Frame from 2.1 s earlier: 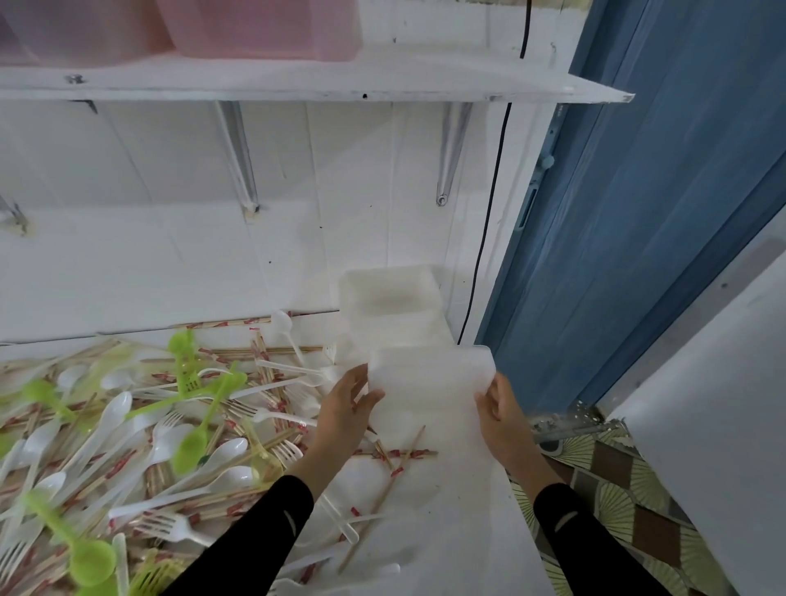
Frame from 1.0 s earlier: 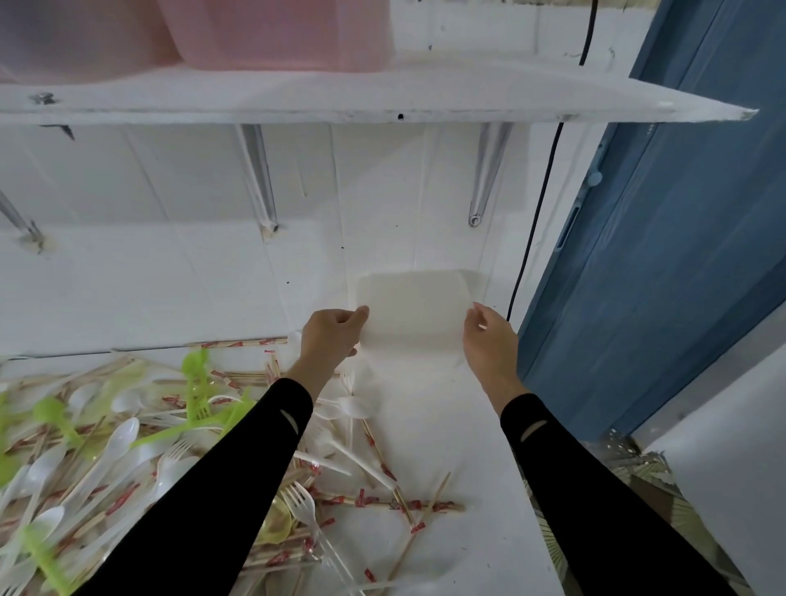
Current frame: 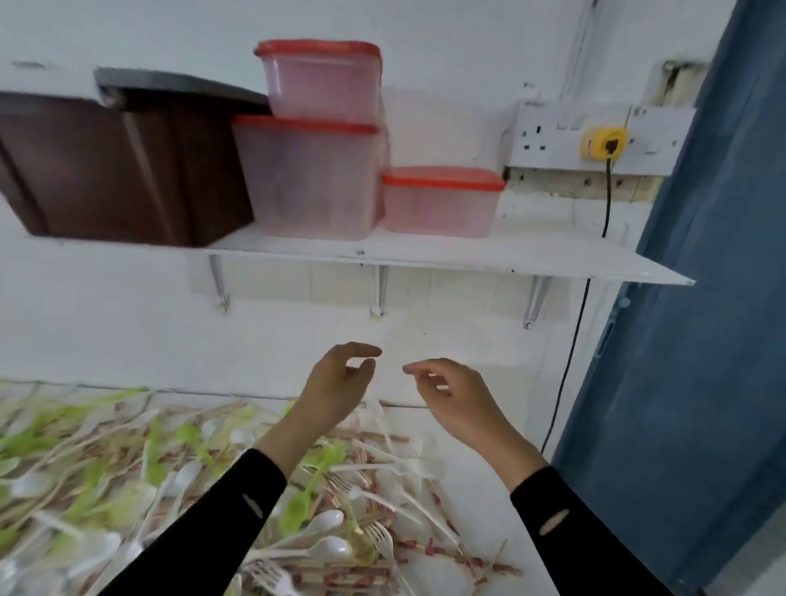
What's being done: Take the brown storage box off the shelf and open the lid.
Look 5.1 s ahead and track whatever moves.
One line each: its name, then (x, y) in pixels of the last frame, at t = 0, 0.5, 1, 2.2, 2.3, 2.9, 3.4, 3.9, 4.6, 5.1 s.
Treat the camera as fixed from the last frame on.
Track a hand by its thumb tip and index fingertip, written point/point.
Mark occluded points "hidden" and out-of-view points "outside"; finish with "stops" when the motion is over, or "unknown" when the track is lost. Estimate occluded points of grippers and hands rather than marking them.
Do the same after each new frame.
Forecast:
brown storage box: (123, 170) (142, 180) (102, 230) (215, 527) (225, 532) (212, 496) (249, 465) (444, 535) outside outside
gray box lid: (182, 89) (135, 93) (103, 69) (248, 475) (256, 482) (276, 454) (475, 470) outside outside outside
left hand: (367, 359)/(381, 353) outside/(12, 59) outside outside outside outside/(26, 458) (27, 419)/(67, 475) (288, 522)/(318, 568) outside outside
right hand: (419, 374)/(400, 371) (144, 268)/(99, 266) outside (302, 559)/(309, 518) (312, 584)/(324, 537) outside outside outside outside outside

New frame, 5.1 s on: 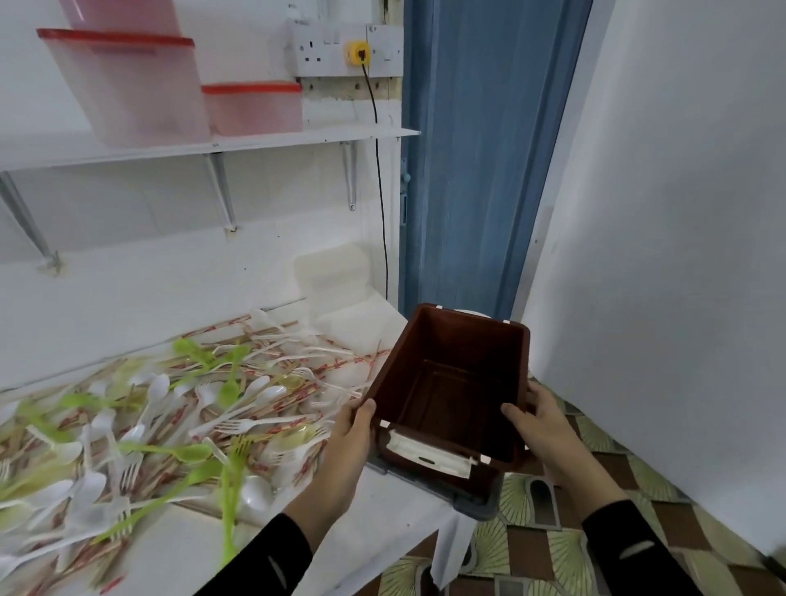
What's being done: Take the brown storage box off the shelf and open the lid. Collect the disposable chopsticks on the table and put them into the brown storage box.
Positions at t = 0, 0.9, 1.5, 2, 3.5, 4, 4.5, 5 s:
brown storage box: (450, 399) (506, 405) stops
gray box lid: (442, 492) (400, 390) stops
bunch of wrapped chopsticks: hidden hidden (226, 319) (230, 328) (235, 345) (221, 348) (218, 350) (214, 341)
bunch of wrapped chopsticks: hidden hidden hidden (309, 330) (308, 335) (279, 332) (247, 355) (241, 322)
left hand: (370, 402)/(380, 405) (242, 366)/(254, 367) (213, 331)/(217, 323) (223, 332)/(225, 332) (223, 357)/(230, 353) (220, 360)/(219, 360) (208, 392)/(208, 378) (191, 357)/(197, 356)
right hand: (502, 406)/(515, 381) (301, 374)/(289, 359) (332, 362)/(347, 350) (335, 357)/(341, 348) (313, 342)/(320, 344) (274, 342)/(281, 347) (252, 360)/(261, 356) (238, 330)/(240, 341)

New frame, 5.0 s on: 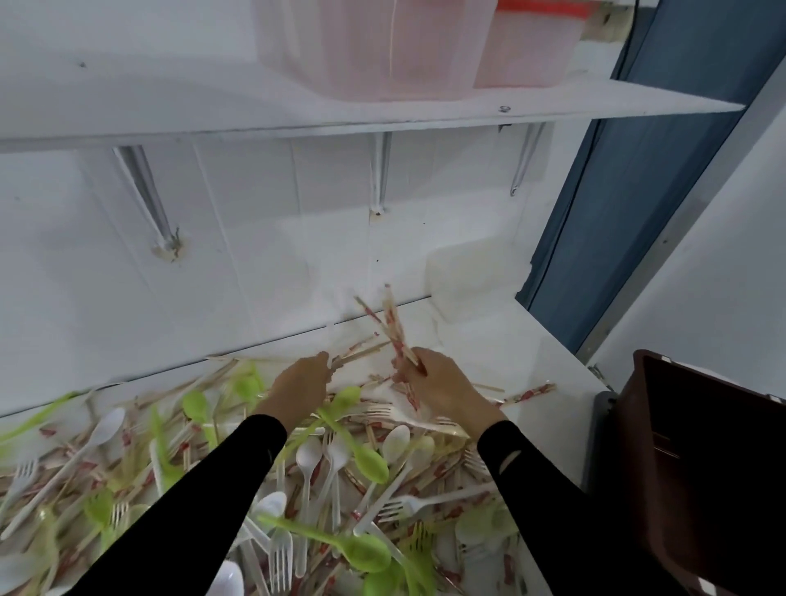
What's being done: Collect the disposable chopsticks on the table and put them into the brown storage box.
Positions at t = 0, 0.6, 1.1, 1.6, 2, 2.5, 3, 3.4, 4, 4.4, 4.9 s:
bunch of wrapped chopsticks: (348, 355) (365, 297) (365, 382) (373, 389) (367, 393) (361, 360) (347, 315) (337, 319) (455, 332) (682, 332) (728, 448)
bunch of wrapped chopsticks: (400, 347) (501, 365) (508, 408) (455, 378) (449, 369) (479, 342) (442, 411) (465, 392) (600, 394) outside (758, 473)
left hand: (320, 373)/(326, 371) (368, 320)/(384, 325) (386, 391)/(387, 429) (366, 414)/(366, 390) (367, 421)/(360, 402) (368, 380)/(349, 388) (352, 342)/(350, 346) (352, 343)/(345, 357) (484, 338)/(492, 344) (716, 303)/(717, 329) (747, 456)/(755, 447)
right hand: (399, 358)/(397, 371) (494, 360)/(477, 357) (480, 398)/(465, 441) (437, 398)/(459, 413) (428, 394)/(449, 398) (457, 329)/(446, 332) (422, 405)/(421, 390) (449, 385)/(436, 416) (583, 349)/(544, 362) outside/(765, 366) (738, 451)/(724, 445)

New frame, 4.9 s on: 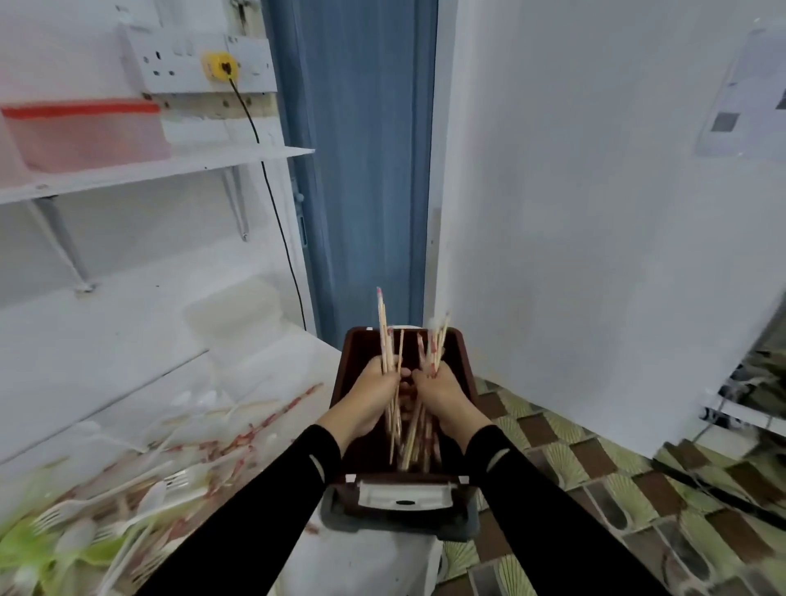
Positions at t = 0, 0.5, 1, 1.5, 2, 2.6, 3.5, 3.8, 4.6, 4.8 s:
bunch of wrapped chopsticks: (389, 375) (389, 421) (385, 427) (365, 431) stops
bunch of wrapped chopsticks: (425, 383) (412, 422) (416, 429) (402, 426) stops
bunch of wrapped chopsticks: hidden hidden hidden hidden hidden (226, 415) (114, 462) (111, 435) (121, 378) (119, 384)
bunch of wrapped chopsticks: hidden hidden hidden hidden hidden (273, 420) (216, 432) (218, 444) (230, 393) (259, 366)
left hand: (400, 375)/(407, 366) (394, 426)/(366, 390) (390, 450)/(386, 420) (391, 401)/(405, 406) (240, 407)/(250, 402) (208, 430)/(222, 414) (114, 473)/(112, 464) (95, 441)/(103, 448) (140, 390)/(127, 408) (131, 393)/(133, 411)
right hand: (406, 374)/(409, 374) (414, 419)/(443, 385) (411, 432)/(413, 422) (405, 430)/(404, 429) (283, 374)/(276, 380) (270, 411)/(267, 411) (202, 442)/(205, 429) (206, 453)/(216, 445) (245, 394)/(250, 395) (252, 379)/(262, 386)

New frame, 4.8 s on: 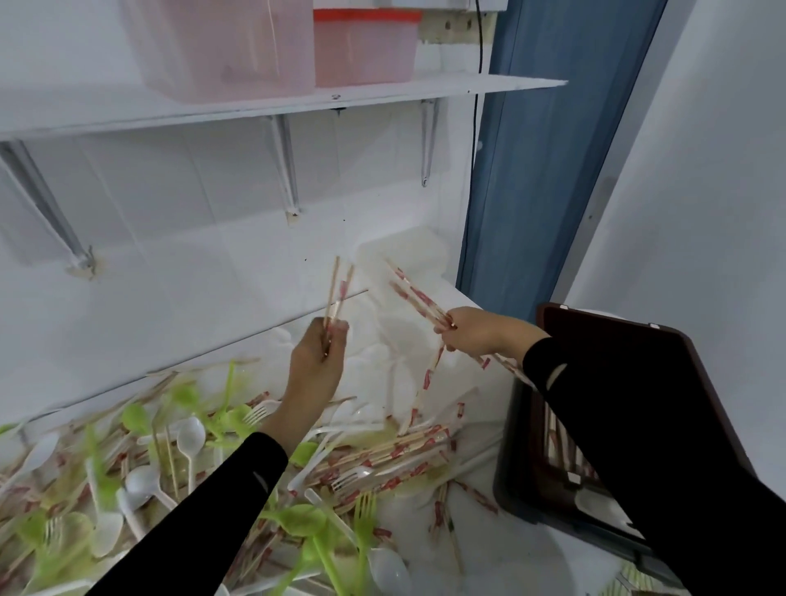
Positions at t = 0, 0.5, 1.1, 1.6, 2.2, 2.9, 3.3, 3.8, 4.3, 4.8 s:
bunch of wrapped chopsticks: (333, 310) (379, 342) (392, 436) (327, 361) (319, 440) (393, 430) (371, 423) (322, 366) (351, 421) (304, 350)
bunch of wrapped chopsticks: (448, 322) (447, 325) (453, 407) (437, 419) (365, 458) (470, 450) (433, 456) (401, 465) (410, 464) (431, 436)
left hand: (343, 321)/(340, 338) (379, 358)/(391, 368) (392, 450)/(383, 438) (328, 383)/(328, 391) (313, 470)/(311, 463) (391, 446)/(377, 445) (353, 440)/(349, 427) (325, 388)/(311, 398) (349, 452)/(334, 449) (315, 369)/(308, 394)
right hand: (442, 333)/(446, 343) (436, 301)/(425, 328) (435, 432)/(438, 435) (424, 448)/(431, 457) (333, 481)/(338, 492) (457, 472)/(465, 488) (423, 483)/(440, 490) (410, 508)/(417, 491) (410, 491)/(426, 495) (449, 452)/(452, 464)

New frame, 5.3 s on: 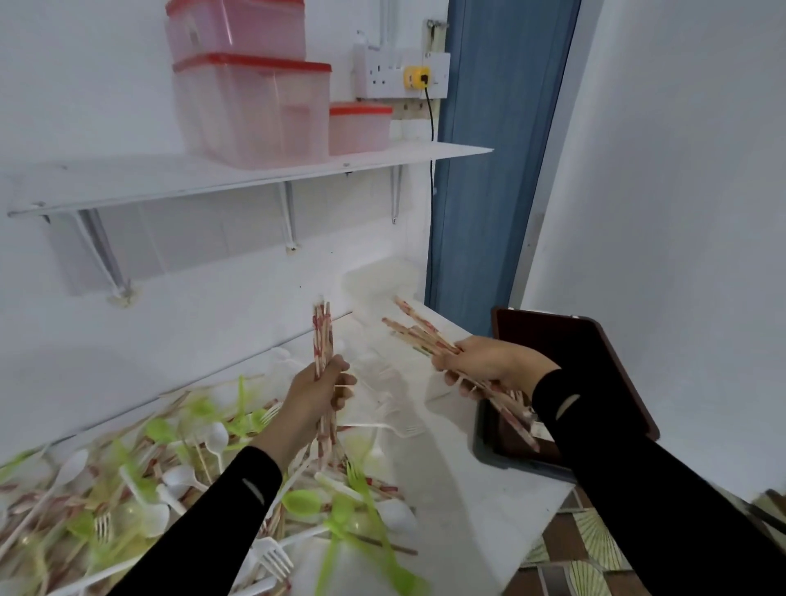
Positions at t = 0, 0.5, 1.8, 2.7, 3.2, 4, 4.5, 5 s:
bunch of wrapped chopsticks: (324, 375) (421, 321) (524, 390) (521, 387) (520, 386) (531, 390) stops
bunch of wrapped chopsticks: (457, 366) (519, 315) (557, 392) (561, 390) (562, 385) (560, 395) stops
left hand: (340, 356)/(347, 370) (430, 296)/(439, 302) (531, 387)/(506, 357) (523, 399)/(526, 381) (526, 393)/(528, 379) (544, 344)/(555, 344) (350, 417)/(363, 415) (259, 555)/(268, 530)
right hand: (433, 359)/(439, 369) (489, 304)/(485, 307) (555, 400)/(561, 396) (560, 403)/(558, 406) (545, 396)/(545, 387) (555, 362)/(544, 362) (399, 408)/(385, 416) (339, 541)/(323, 523)

